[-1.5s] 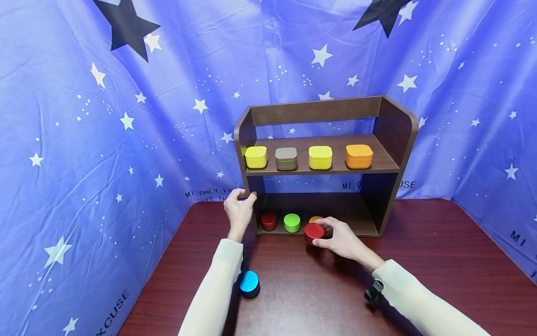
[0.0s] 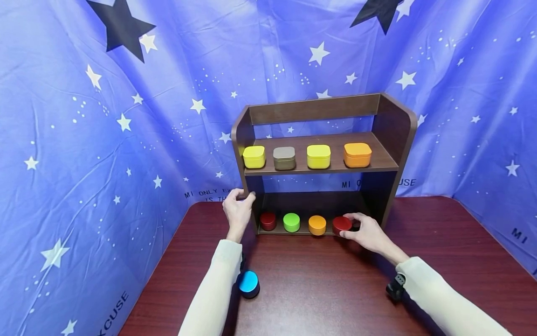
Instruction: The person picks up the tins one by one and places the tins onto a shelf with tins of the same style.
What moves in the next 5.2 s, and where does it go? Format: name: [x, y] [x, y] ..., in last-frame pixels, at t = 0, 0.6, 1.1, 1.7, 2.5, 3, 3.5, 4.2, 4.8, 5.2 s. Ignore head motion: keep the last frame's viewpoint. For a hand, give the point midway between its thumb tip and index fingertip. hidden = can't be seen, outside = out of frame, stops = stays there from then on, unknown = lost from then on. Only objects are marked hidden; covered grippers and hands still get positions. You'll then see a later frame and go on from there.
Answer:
right hand: [347, 227] [346, 227] [345, 227] [345, 227] [347, 222] [351, 223] [335, 234] [306, 254] [284, 268] [270, 273]

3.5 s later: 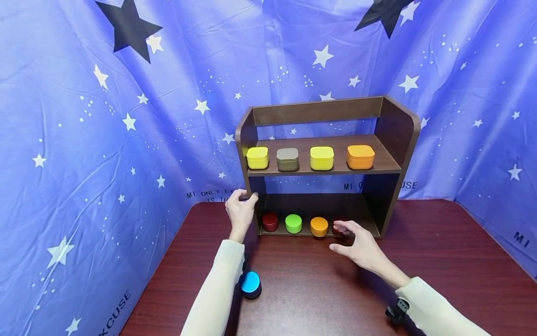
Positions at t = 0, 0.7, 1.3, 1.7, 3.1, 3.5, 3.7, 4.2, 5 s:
right hand: [337, 236] [308, 255] [286, 269] [272, 274] [250, 288] [250, 288] [251, 287] [252, 288] [259, 285]

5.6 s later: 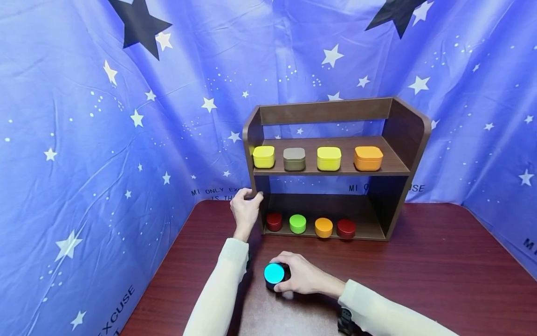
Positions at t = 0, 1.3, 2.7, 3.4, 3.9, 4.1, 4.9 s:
round blue tin: [274, 276] [320, 259] [364, 244] [369, 234] [370, 230] stops
right hand: [275, 280] [322, 259] [366, 244] [373, 234] [374, 228] stops

